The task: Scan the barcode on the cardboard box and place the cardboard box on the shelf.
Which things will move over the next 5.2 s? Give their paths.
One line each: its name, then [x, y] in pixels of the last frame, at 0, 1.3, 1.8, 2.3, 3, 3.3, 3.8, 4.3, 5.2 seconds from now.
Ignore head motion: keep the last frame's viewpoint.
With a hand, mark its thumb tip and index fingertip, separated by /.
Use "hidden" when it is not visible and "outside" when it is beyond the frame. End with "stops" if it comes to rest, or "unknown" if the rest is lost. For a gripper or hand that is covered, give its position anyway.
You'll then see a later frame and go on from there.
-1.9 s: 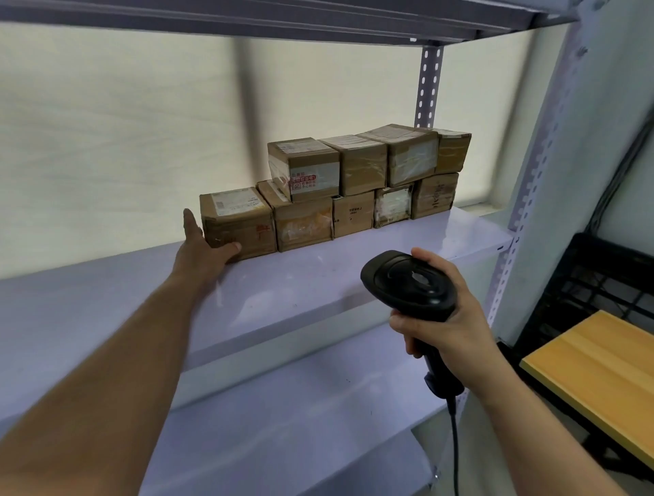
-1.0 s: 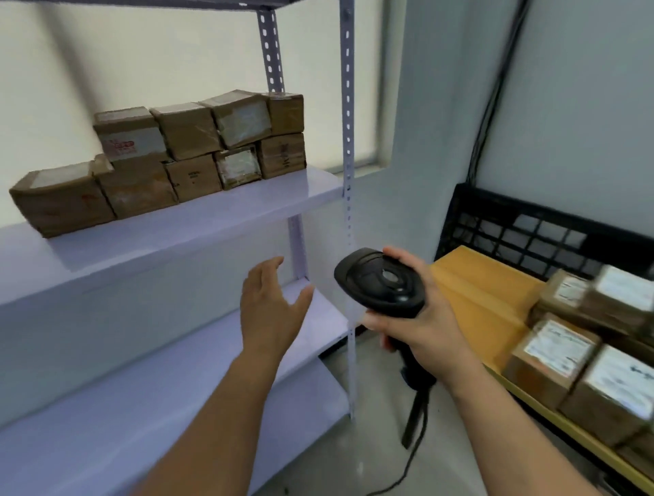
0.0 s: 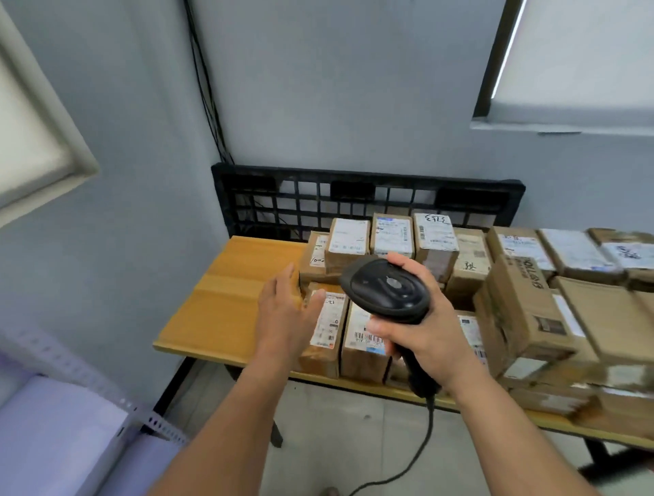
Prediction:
black handheld barcode scanner: [388, 294] [373, 250] [382, 234] [399, 274] [335, 394] [239, 462] outside hidden hidden
small cardboard box with large white label: [347, 243] [347, 243] [329, 225] [320, 236] [213, 302] [92, 348] hidden hidden hidden
left hand: [320, 287]/[290, 259] [339, 258]/[329, 233] [326, 260]/[302, 211] [319, 279]/[281, 217] [219, 359]/[147, 279] [112, 414]/[31, 305] outside unknown
right hand: [366, 329]/[383, 259] [360, 271]/[371, 231] [365, 262]/[382, 210] [380, 313]/[395, 240] [311, 466]/[324, 339] outside/[225, 404] outside unknown

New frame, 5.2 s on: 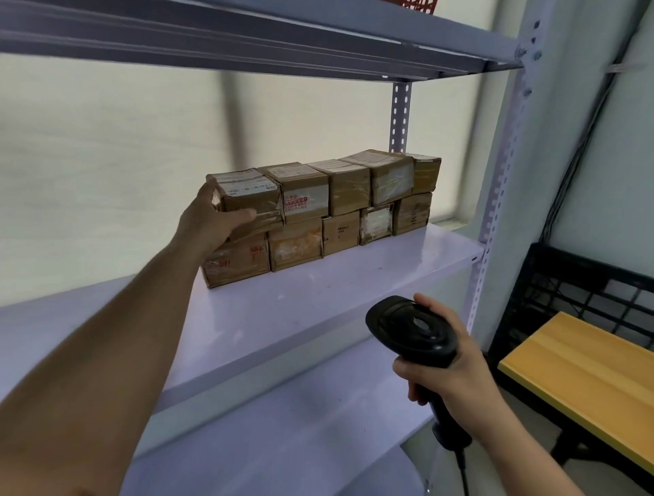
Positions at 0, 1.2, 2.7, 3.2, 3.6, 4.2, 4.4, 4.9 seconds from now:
black handheld barcode scanner: [413, 333] [568, 356] outside outside outside outside outside outside
left hand: [257, 206]/[219, 176] [441, 314]/[417, 277] outside outside outside outside outside outside
right hand: [397, 372]/[412, 301] [541, 396]/[565, 317] outside outside outside outside outside outside

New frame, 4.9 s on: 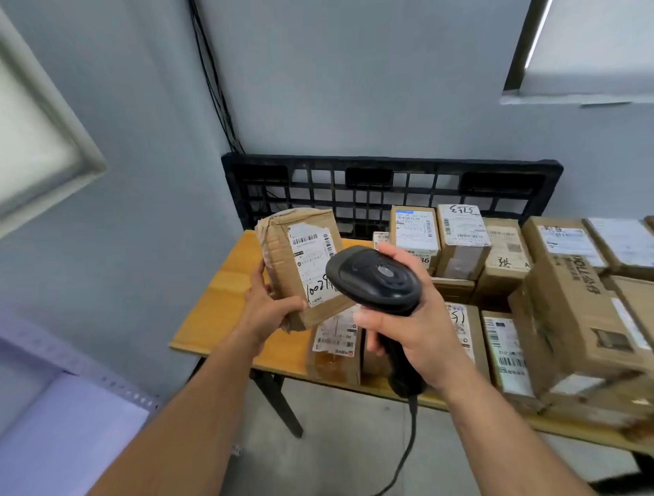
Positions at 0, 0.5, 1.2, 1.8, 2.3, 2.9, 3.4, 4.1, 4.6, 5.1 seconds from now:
black handheld barcode scanner: [375, 282] [429, 396] outside hidden hidden hidden hidden hidden hidden outside
worn cardboard box marked 100291: [304, 266] [300, 322] [67, 402] hidden hidden hidden hidden hidden hidden hidden
left hand: [311, 307]/[270, 257] [319, 392]/[257, 317] outside unknown
right hand: [355, 321]/[372, 249] [407, 460]/[419, 341] outside unknown

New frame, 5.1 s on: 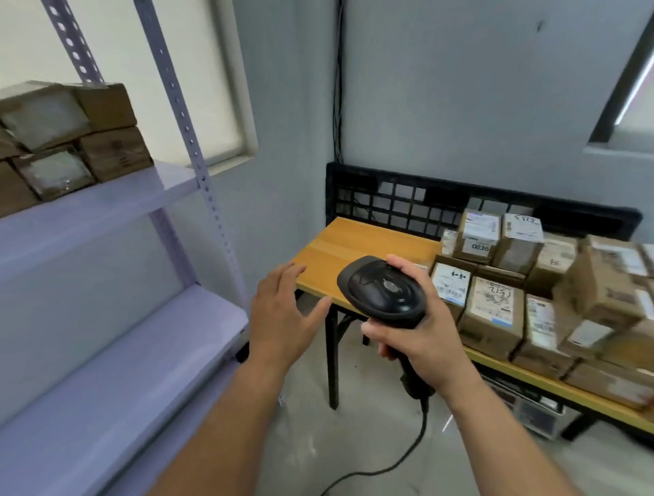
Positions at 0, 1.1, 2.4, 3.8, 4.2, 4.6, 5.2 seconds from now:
black handheld barcode scanner: [383, 294] outside [652, 286] [519, 306] [419, 275] [238, 256] outside
flat cardboard box with black DOLL lettering: [596, 300] [596, 300] [511, 244] [406, 230] [317, 212] [105, 191] outside
left hand: [329, 297]/[302, 269] [590, 277]/[578, 240] [503, 270]/[475, 222] [397, 272]/[366, 215] [308, 255]/[271, 200] [107, 248]/[45, 186] outside
right hand: [360, 332]/[383, 260] [624, 311]/outside [605, 306]/outside [492, 339]/[522, 271] [395, 311]/[420, 239] [223, 298]/[232, 222] outside

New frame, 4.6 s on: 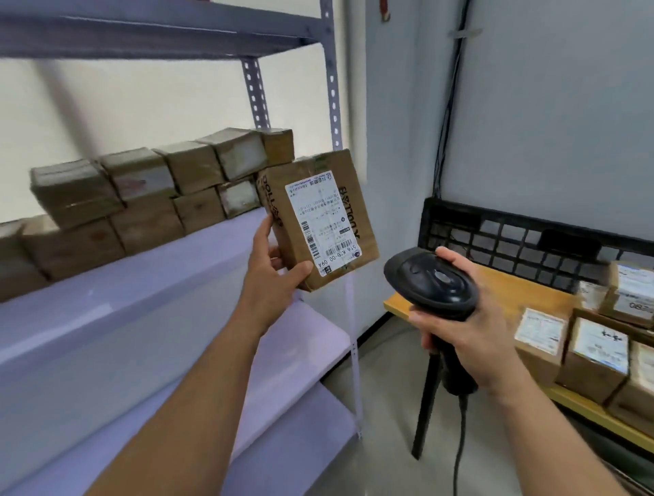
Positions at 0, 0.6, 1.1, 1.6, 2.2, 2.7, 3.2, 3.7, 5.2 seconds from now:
black handheld barcode scanner: [432, 285] [194, 278] [123, 281] [136, 276] [186, 279] [347, 298] [553, 320] outside [605, 320]
flat cardboard box with black DOLL lettering: [319, 219] outside outside outside outside outside stops
orange-taped cardboard box marked 12-259: [539, 343] [539, 343] [539, 343] [539, 343] [539, 343] [539, 343] [539, 343] [539, 343] [525, 294]
left hand: [307, 264]/[274, 212] outside outside outside outside [279, 309]/[255, 286] [467, 332]/[443, 305] [552, 332]/[527, 304] [526, 332]/[492, 284]
right hand: [411, 322]/[432, 254] [189, 315]/[183, 249] [120, 319]/[108, 255] [131, 312]/[125, 250] [179, 315]/[179, 250] [334, 335]/[342, 270] [534, 355]/[549, 288] [643, 353]/outside [584, 336]/[604, 301]

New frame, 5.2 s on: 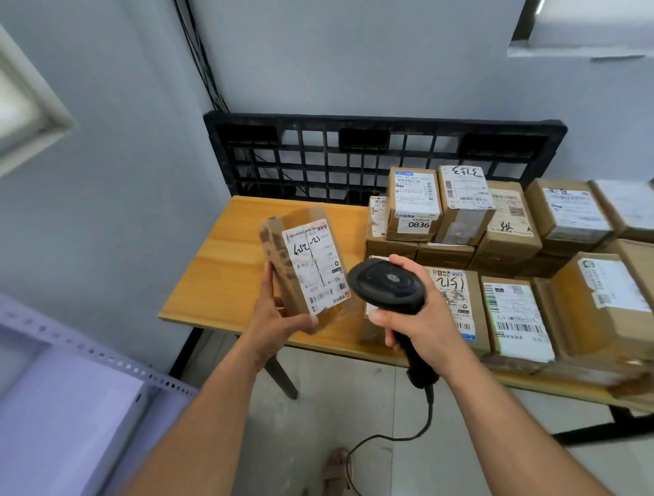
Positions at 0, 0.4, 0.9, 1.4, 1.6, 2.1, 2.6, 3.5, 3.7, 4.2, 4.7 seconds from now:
black handheld barcode scanner: [388, 287] [395, 328] [392, 457] outside outside hidden hidden hidden hidden hidden hidden
orange-taped cardboard box marked 12-259: [307, 267] [275, 264] [210, 323] outside outside outside hidden hidden hidden hidden hidden
left hand: [317, 323]/[271, 261] [299, 324]/[231, 252] [257, 393]/[148, 305] outside outside outside unknown
right hand: [371, 319]/[385, 259] [375, 382]/[387, 283] outside/[371, 397] outside outside unknown

